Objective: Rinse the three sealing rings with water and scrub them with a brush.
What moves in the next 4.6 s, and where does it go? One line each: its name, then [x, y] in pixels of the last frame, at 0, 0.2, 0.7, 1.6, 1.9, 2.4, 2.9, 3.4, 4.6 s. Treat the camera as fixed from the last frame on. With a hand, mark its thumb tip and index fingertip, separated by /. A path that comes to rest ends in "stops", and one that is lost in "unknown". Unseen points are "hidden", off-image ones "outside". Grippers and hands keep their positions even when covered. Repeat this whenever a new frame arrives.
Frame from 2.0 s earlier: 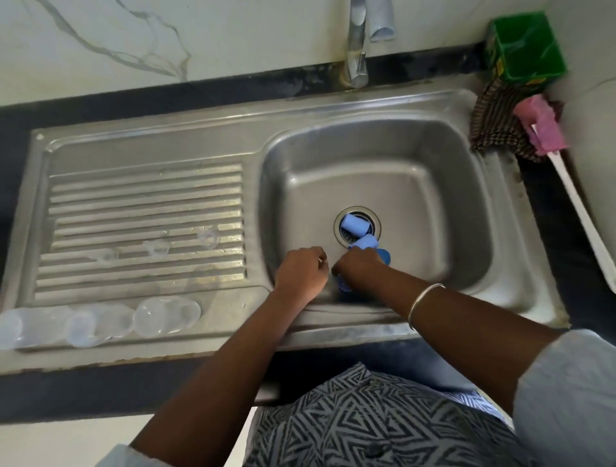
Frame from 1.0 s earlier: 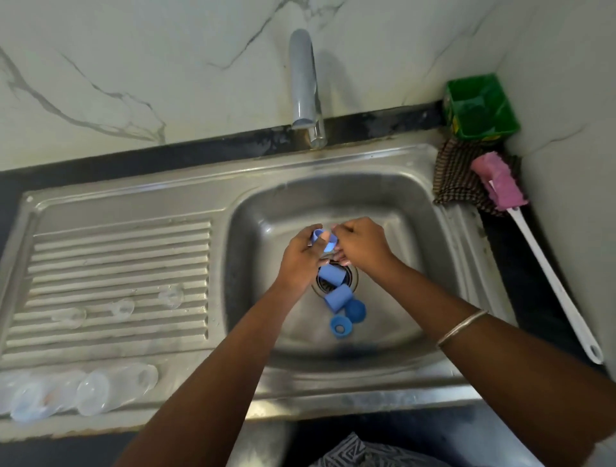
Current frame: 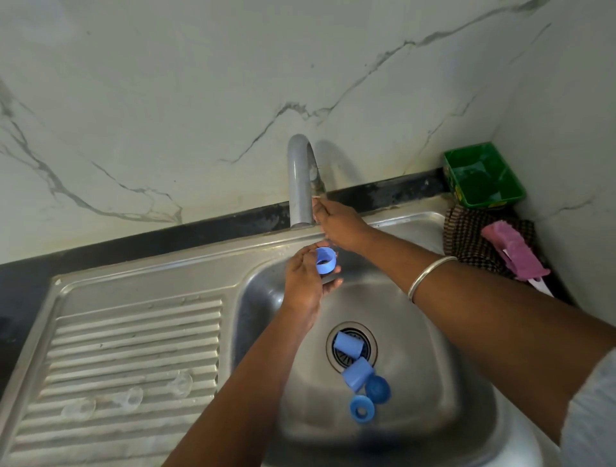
periwinkle blue bottle ring: [325, 260] [325, 258] [331, 274] [329, 268] [318, 262] [327, 274] [332, 306] [349, 326] [299, 383]
pink sponge brush with white handle: [534, 277] [534, 277] [534, 277] [534, 277] [534, 277] [534, 277] [534, 277] [538, 285] [319, 375]
left hand: [312, 251]/[328, 247] [311, 251]/[328, 248] [317, 271]/[332, 273] [326, 255]/[333, 267] [317, 251]/[331, 260] [330, 254]/[331, 273] [342, 314]/[332, 291] [357, 312]/[351, 319] [283, 361]/[311, 367]
right hand: [311, 199]/[308, 213] [310, 198]/[309, 205] [328, 283]/[324, 271] [336, 257]/[325, 266] [322, 258]/[321, 264] [314, 208]/[320, 202] [370, 276]/[375, 264] [501, 264]/[519, 231] [312, 382]/[305, 391]

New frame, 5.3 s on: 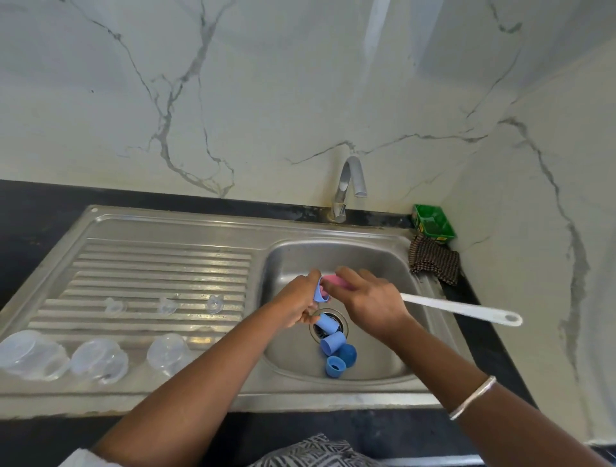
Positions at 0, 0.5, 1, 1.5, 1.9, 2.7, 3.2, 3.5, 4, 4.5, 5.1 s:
periwinkle blue bottle ring: [320, 293] [325, 291] [324, 300] [329, 307] [330, 302] [337, 296] [333, 307] [331, 307] [333, 305] [325, 295] [332, 309]
pink sponge brush with white handle: [404, 298] [364, 345] [393, 337] [351, 299] [338, 286] [371, 338] [349, 297] [351, 298] [350, 301] [359, 318] [370, 355]
left hand: [318, 272]/[329, 293] [320, 274]/[325, 292] [317, 280]/[333, 296] [327, 289]/[338, 306] [326, 277]/[338, 301] [330, 282]/[344, 290] [327, 299]/[342, 293] [325, 298]/[337, 299] [324, 299]/[331, 313] [335, 307]/[342, 305] [334, 295]/[351, 311]
right hand: [351, 297]/[330, 285] [342, 294]/[329, 294] [348, 315]/[333, 299] [340, 304]/[339, 288] [342, 287]/[331, 296] [335, 289]/[339, 282] [338, 301]/[338, 281] [339, 295]/[336, 283] [339, 299]/[340, 282] [346, 315]/[347, 304] [333, 312]/[342, 290]

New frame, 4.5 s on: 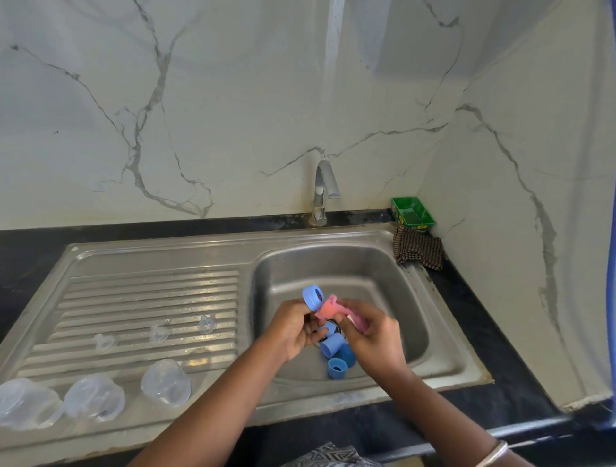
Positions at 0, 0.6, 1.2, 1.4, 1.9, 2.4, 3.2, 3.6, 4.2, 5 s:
periwinkle blue bottle ring: [313, 298] [321, 311] [321, 318] [318, 308] [317, 302] [344, 287] [350, 264] [341, 253] [323, 235] [326, 237]
pink sponge brush with white handle: [346, 315] [362, 349] [337, 314] [336, 308] [365, 350] [413, 314] [433, 239] [440, 256] stops
chrome tap handle: [319, 215] [319, 215] [319, 215] [319, 215] [319, 215] [319, 215] [319, 215] [319, 215] [325, 217] [331, 218]
left hand: [324, 308]/[330, 306] [321, 297]/[339, 310] [309, 308]/[327, 322] [303, 302]/[321, 315] [299, 286]/[318, 310] [343, 269]/[342, 292] [359, 266]/[352, 262] [347, 256]/[346, 252] [332, 234]/[327, 234] [333, 244]/[333, 230]
right hand: [334, 314]/[333, 303] [321, 313]/[327, 290] [342, 320]/[325, 301] [340, 316]/[329, 299] [330, 300]/[321, 287] [380, 276]/[372, 262] [418, 260]/[419, 237] [367, 239]/[367, 227] [323, 206]/[316, 215] [329, 211]/[328, 212]

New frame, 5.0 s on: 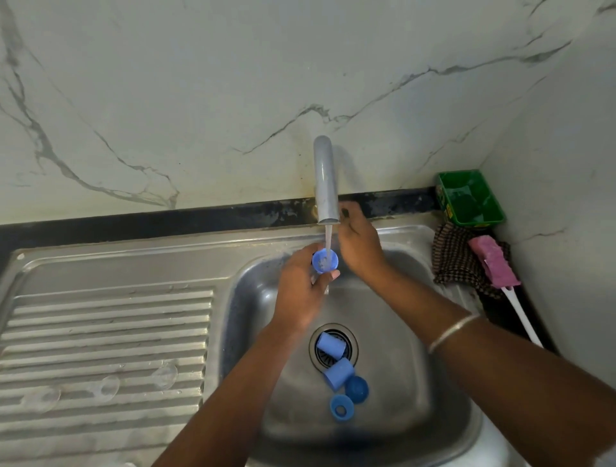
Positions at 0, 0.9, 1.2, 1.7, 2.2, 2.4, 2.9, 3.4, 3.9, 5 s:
periwinkle blue bottle ring: [324, 261] [330, 265] [320, 266] [340, 267] [308, 312] [282, 347] [272, 362] [181, 347] [176, 329] [171, 329]
chrome tap handle: [340, 214] hidden hidden [332, 214] [325, 211] stops
left hand: [337, 269]/[335, 254] [338, 259]/[336, 268] [313, 257]/[326, 266] [344, 254]/[339, 263] [327, 314]/[308, 306] [307, 345]/[295, 344] [250, 392]/[243, 373] [211, 401]/[219, 390] [209, 389]/[216, 375] [303, 380]/[308, 377]
right hand: [334, 212]/[334, 209] [337, 262]/[321, 265] [340, 252]/[336, 259] [312, 219]/[315, 222] [323, 234]/[320, 247] [277, 337]/[285, 325] [264, 366]/[277, 365] [190, 361]/[190, 343] [181, 342]/[181, 326] [362, 387]/[361, 378]

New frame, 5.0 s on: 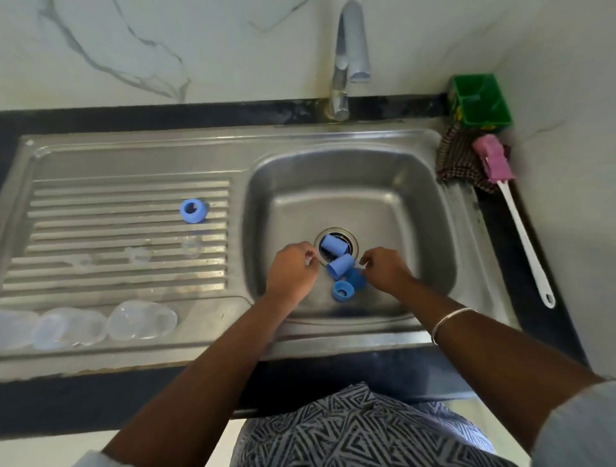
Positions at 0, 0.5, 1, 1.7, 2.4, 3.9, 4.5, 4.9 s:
turquoise blue bottle ring: [343, 290] [339, 289] [345, 239] [323, 192] [338, 150] [339, 173] [333, 162] [350, 173]
left hand: [313, 257]/[317, 256] [323, 260]/[326, 258] [328, 225]/[331, 239] [315, 178]/[325, 189] [331, 133]/[354, 146] [335, 153]/[340, 159] [326, 132]/[332, 149] [341, 165]/[344, 171]
right hand: [361, 272]/[361, 267] [349, 295]/[351, 293] [352, 233]/[352, 238] [357, 129]/[353, 120] [334, 101]/[335, 103] [343, 160]/[331, 158] [337, 152]/[326, 151] [357, 164]/[339, 169]

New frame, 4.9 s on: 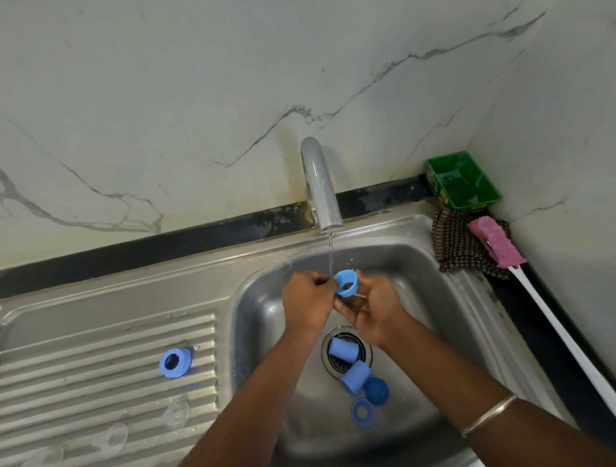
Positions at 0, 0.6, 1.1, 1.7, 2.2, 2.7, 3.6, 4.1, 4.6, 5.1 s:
turquoise blue bottle ring: [346, 283] [322, 279] [334, 298] [350, 323] [373, 352] [350, 360] [306, 394] [289, 388] [291, 395] [305, 412]
pink sponge brush with white handle: [523, 278] [523, 278] [523, 278] [523, 278] [494, 239] [472, 363] [424, 440] [300, 416] outside outside
left hand: [334, 279]/[338, 284] [316, 264]/[333, 270] [348, 267]/[339, 279] [366, 321]/[346, 313] [366, 328]/[382, 339] [331, 342]/[364, 359] [283, 376]/[316, 388] [271, 365]/[300, 378] [285, 384]/[307, 397] [295, 386]/[315, 410]
right hand: [351, 275]/[332, 283] [328, 271]/[326, 256] [316, 219]/[321, 215] [382, 296]/[376, 294] [498, 257]/[501, 233] [414, 333]/[390, 291] [324, 400]/[294, 374] [309, 416]/[286, 387] [349, 435]/[314, 414] [337, 434]/[312, 409]

